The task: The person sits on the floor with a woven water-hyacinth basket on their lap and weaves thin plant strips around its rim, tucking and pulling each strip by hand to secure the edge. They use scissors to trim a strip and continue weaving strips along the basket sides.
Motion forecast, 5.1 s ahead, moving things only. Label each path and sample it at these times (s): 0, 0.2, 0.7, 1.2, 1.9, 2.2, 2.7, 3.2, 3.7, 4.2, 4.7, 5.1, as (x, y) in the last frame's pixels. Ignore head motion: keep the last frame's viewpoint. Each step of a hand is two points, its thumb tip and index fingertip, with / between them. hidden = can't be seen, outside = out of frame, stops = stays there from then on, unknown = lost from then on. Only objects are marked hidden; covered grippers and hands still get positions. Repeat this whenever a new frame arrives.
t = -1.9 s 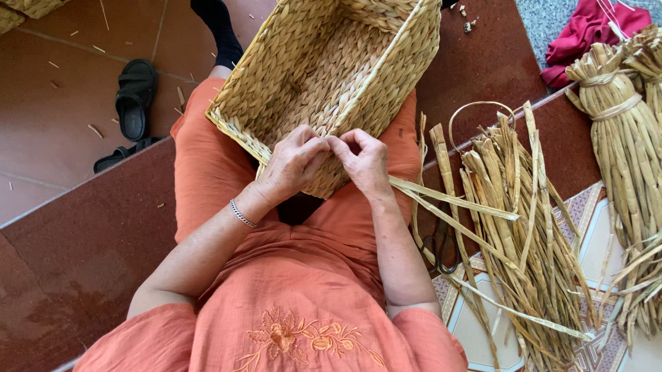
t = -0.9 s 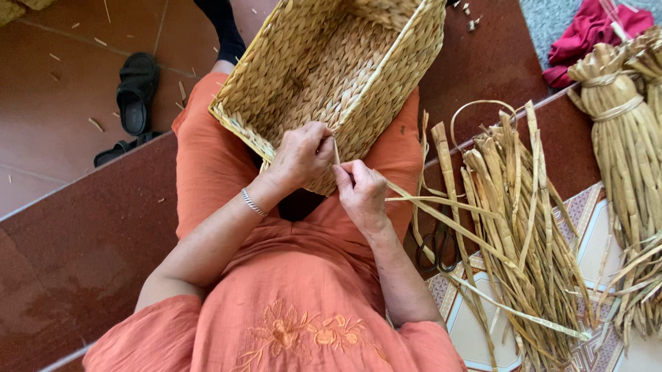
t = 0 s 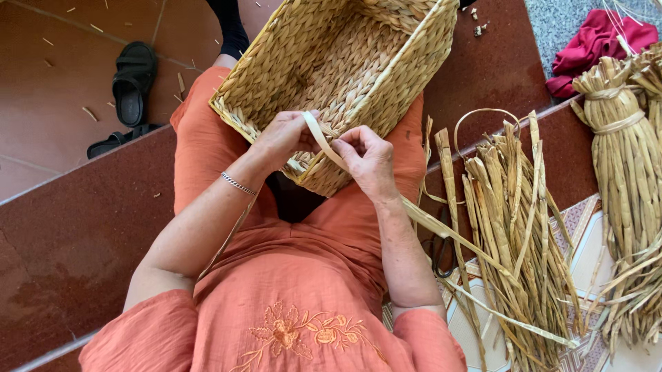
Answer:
long flat dried plant strip: (357, 174) (325, 141) (180, 51) (192, 70) (263, 37) (252, 32) (237, 56) (245, 54) (253, 46) (253, 55) (255, 47) (283, 24)
left hand: (319, 107)/(326, 126) (284, 89)/(300, 96) (150, 12)/(151, 13) (108, 19)/outside (328, 126)/(329, 125) (326, 131)/(330, 128) (331, 137)/(332, 128) (331, 145)/(336, 138) (333, 143)/(339, 137) (331, 142)/(335, 133) (332, 139)/(334, 132) (338, 135)/(337, 130)
right hand: (334, 140)/(338, 139) (337, 145)/(333, 131) (346, 144)/(355, 134) (341, 151)/(343, 147) (342, 150)/(345, 145) (339, 150)/(343, 145) (338, 148)/(342, 144) (337, 149)/(343, 145) (338, 148)/(347, 145) (339, 148)/(344, 143) (336, 152)/(339, 148) (355, 162)/(352, 158)

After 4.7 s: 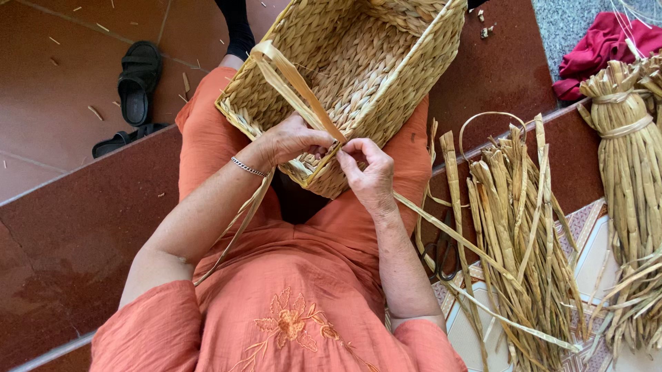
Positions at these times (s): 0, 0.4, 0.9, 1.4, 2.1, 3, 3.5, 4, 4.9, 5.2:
long flat dried plant strip: (261, 49) (289, 26) (337, 145) (383, 214) (386, 217) (380, 224) (376, 221) (381, 212) (329, 176) (189, 56)
left hand: (336, 140)/(338, 134) (342, 137)/(341, 131) (340, 141)/(343, 132) (335, 139)/(338, 128) (334, 137)/(337, 134) (323, 149)/(319, 144) (331, 144)/(322, 141) (329, 142)/(323, 141) (315, 102)/(317, 110) (218, 39)/(223, 45)
right hand: (340, 154)/(343, 150) (358, 164)/(356, 160) (411, 241)/(413, 241) (442, 288)/(450, 291) (439, 290)/(447, 287) (338, 165)/(342, 175) (338, 170)/(341, 181) (351, 176)/(350, 182) (331, 136)/(331, 134) (333, 138)/(333, 141)

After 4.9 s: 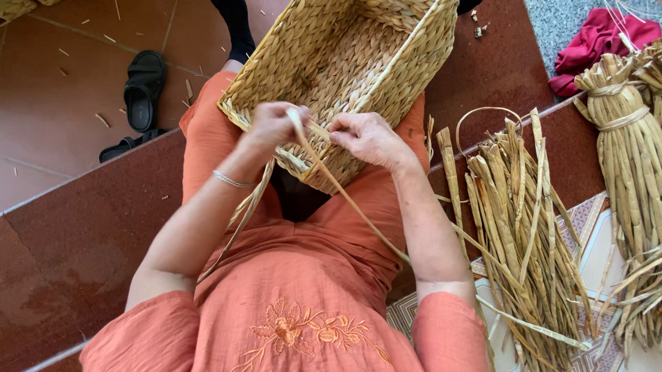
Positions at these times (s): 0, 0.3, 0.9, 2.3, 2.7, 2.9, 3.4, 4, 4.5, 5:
long flat dried plant strip: (329, 176) (190, 61) (194, 76) (241, 106) (267, 114) (260, 98) (241, 100) (257, 67) (257, 78) (261, 73)
left hand: (313, 103)/(316, 111) (219, 44)/(223, 50) (166, 33)/(170, 26) (332, 136)/(336, 129) (339, 138)/(339, 136) (343, 131)/(341, 139) (337, 137)/(340, 132) (343, 138)/(340, 137) (340, 140)/(342, 138) (344, 136)/(343, 131)
right hand: (330, 136)/(330, 134) (332, 138)/(332, 141) (349, 138)/(336, 117) (340, 149)/(340, 113) (341, 148)/(360, 105) stops

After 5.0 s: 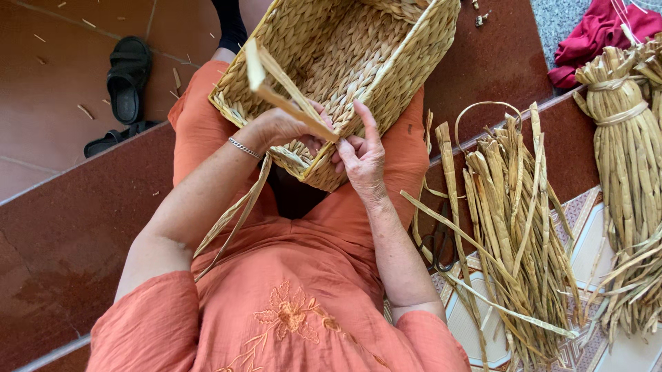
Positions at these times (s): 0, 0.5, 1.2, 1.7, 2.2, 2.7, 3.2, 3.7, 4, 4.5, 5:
long flat dried plant strip: (253, 64) (254, 77) (361, 170) (382, 206) (381, 208) (348, 173) (345, 181) (330, 182) (335, 217) (338, 219) (345, 221)
left hand: (341, 130)/(339, 124) (332, 131)/(338, 123) (336, 134)/(337, 125) (328, 127)/(330, 124) (332, 127)/(323, 129) (330, 134)/(324, 131) (335, 134)/(327, 133) (326, 157)/(326, 144) (321, 158)/(324, 149) stops
right hand: (339, 138)/(360, 100) (337, 141)/(341, 138) (414, 227)/(411, 231) (439, 281)/(441, 285) (419, 211)/(418, 205) (334, 162)/(344, 172) (337, 171)/(344, 186) (320, 184)/(325, 196) (346, 135)/(341, 120) (337, 136)/(343, 137) (337, 160)/(345, 176)

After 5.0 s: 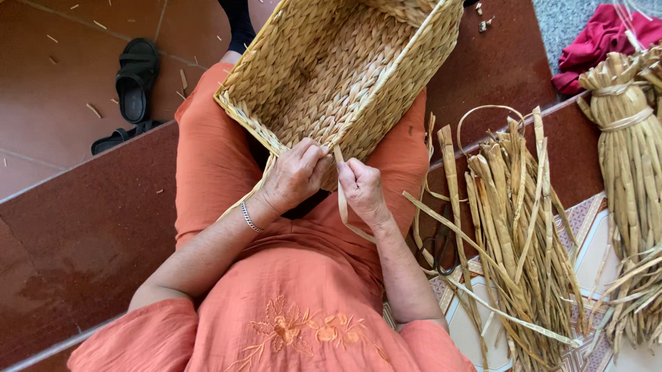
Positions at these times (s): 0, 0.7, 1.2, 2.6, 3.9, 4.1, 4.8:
long flat dried plant strip: (346, 223) (342, 199) (274, 89) (203, 47) (283, 69) (288, 67) (297, 97)
left hand: (327, 160)/(323, 154) (335, 144)/(330, 139) (271, 69)/(282, 70) (178, 26)/(200, 53) (334, 148)/(336, 140) (335, 147)/(336, 138) (336, 141)/(336, 138)
right hand: (339, 162)/(347, 178) (334, 155)/(330, 162) (337, 135)/(337, 135) (341, 153)/(366, 106) (338, 152)/(343, 150) (338, 154)/(341, 148) (366, 187)/(365, 191)

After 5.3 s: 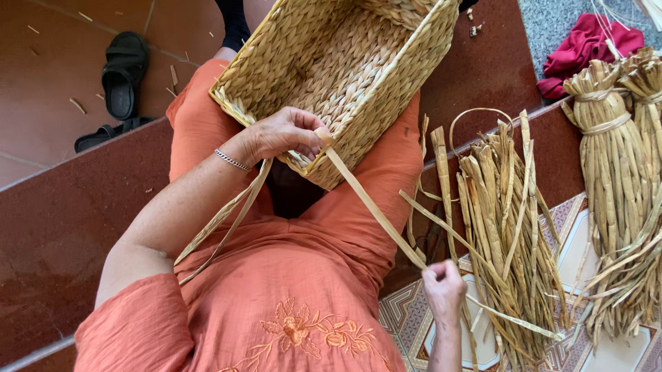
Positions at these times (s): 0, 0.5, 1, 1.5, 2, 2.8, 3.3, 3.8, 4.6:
long flat dried plant strip: (372, 207) (370, 212) (339, 182) (343, 196) (314, 192) (205, 49) (205, 56) (204, 58) (263, 54)
left hand: (322, 142)/(327, 139) (328, 139)/(328, 133) (319, 159)/(322, 134) (326, 150)/(325, 137) (320, 157)/(316, 150) (236, 45)/(237, 48) outside unknown
right hand: (431, 267)/(433, 271) (424, 263)/(426, 254) (331, 180)/(340, 185) (333, 188)/(335, 203) (314, 205)/(308, 212) (326, 144)/(327, 138) (333, 155)/(332, 127) (333, 154)/(341, 119) (334, 154)/(341, 120)

